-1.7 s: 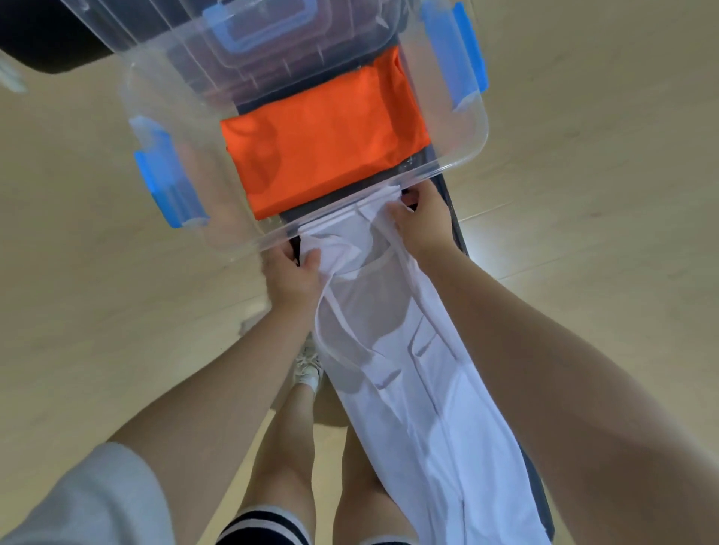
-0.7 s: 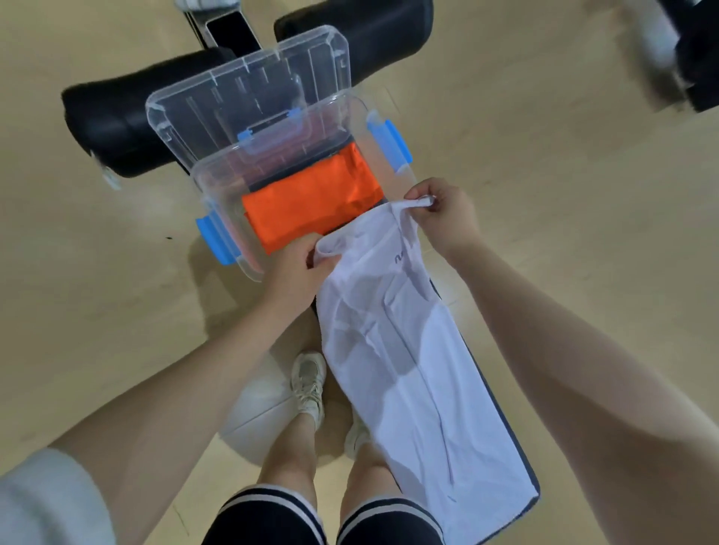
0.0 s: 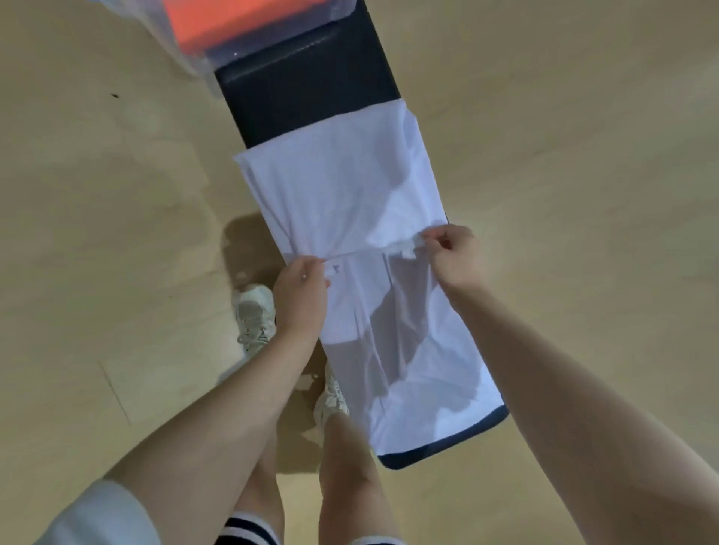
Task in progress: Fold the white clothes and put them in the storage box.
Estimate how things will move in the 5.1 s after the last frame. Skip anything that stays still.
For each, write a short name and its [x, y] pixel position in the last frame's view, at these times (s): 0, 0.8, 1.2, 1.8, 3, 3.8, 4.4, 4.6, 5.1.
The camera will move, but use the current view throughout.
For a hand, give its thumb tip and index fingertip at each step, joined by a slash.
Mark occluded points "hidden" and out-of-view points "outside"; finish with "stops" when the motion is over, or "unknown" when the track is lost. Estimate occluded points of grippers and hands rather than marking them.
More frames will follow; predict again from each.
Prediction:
white garment: [368, 275] [376, 273] [379, 291] [371, 242] [353, 206] [348, 217] [360, 233] [373, 266] [372, 224]
left hand: [314, 259]/[330, 262] [345, 387]/[330, 376] [371, 418]/[370, 426] [342, 335]/[340, 335] [289, 188]/[298, 183] [316, 257]/[278, 199] [316, 301]/[313, 304] [308, 318]/[291, 320] [302, 200]/[303, 218]
right hand: [423, 243]/[417, 247] [490, 377]/[485, 364] [484, 393]/[488, 405] [478, 291]/[459, 286] [432, 166]/[432, 152] [411, 215]/[417, 181] [453, 275]/[452, 286] [465, 297]/[477, 300] [451, 189]/[446, 208]

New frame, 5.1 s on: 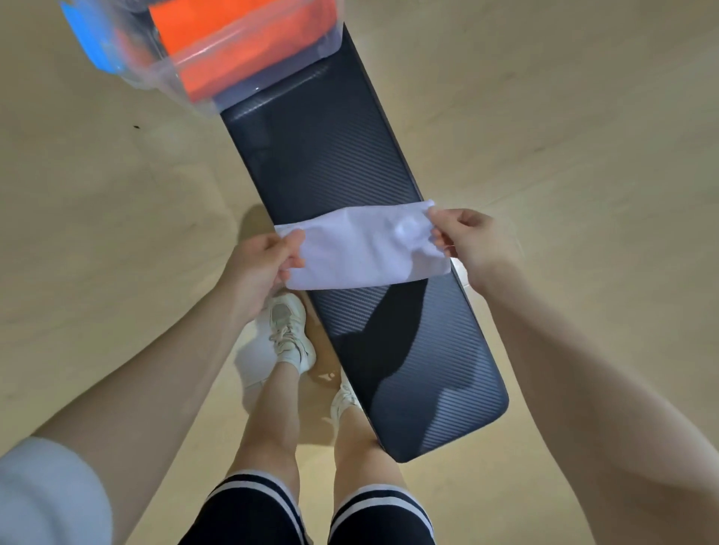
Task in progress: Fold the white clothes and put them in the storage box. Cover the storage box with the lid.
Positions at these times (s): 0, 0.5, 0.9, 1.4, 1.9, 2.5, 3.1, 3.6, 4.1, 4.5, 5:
white garment: [362, 247] [354, 242] [357, 248] [354, 251] [195, 30] outside [227, 23] outside stops
clear plastic lid with blue handle: outside outside outside outside outside outside outside outside outside [215, 16] [231, 2]
left hand: [299, 229]/[301, 245] [339, 253]/[327, 217] [302, 244]/[281, 219] [289, 241]/[291, 245] [89, 35]/[82, 20] outside [179, 51]/[178, 23] outside outside outside outside
right hand: [432, 211]/[431, 226] [361, 251]/[359, 217] [414, 245]/[427, 212] [410, 243]/[414, 251] outside/[313, 0] outside [277, 4]/outside outside outside [198, 22]/[190, 22] [251, 4]/[243, 15]

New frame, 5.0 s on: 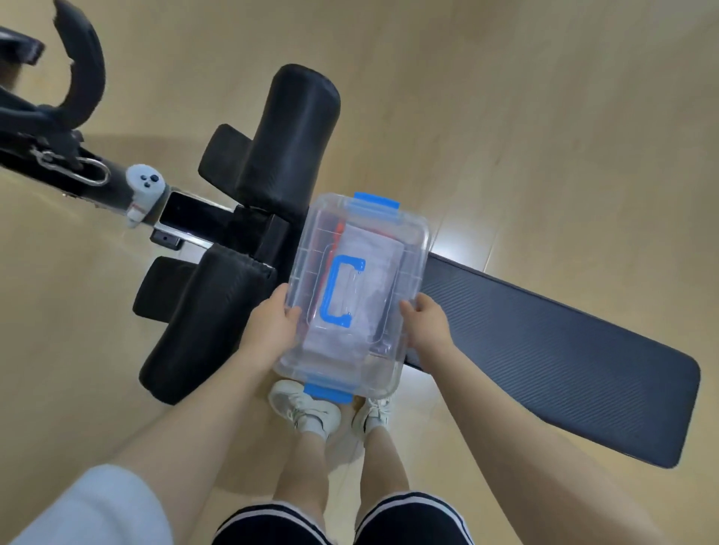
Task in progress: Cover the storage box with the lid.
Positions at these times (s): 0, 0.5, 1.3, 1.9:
left hand: [296, 303]/[296, 285] [356, 303]/[353, 235] [317, 309]/[262, 280] [312, 361]/[314, 373]
right hand: [403, 300]/[401, 308] [391, 229]/[409, 194] [401, 265]/[426, 220] [388, 317]/[395, 305]

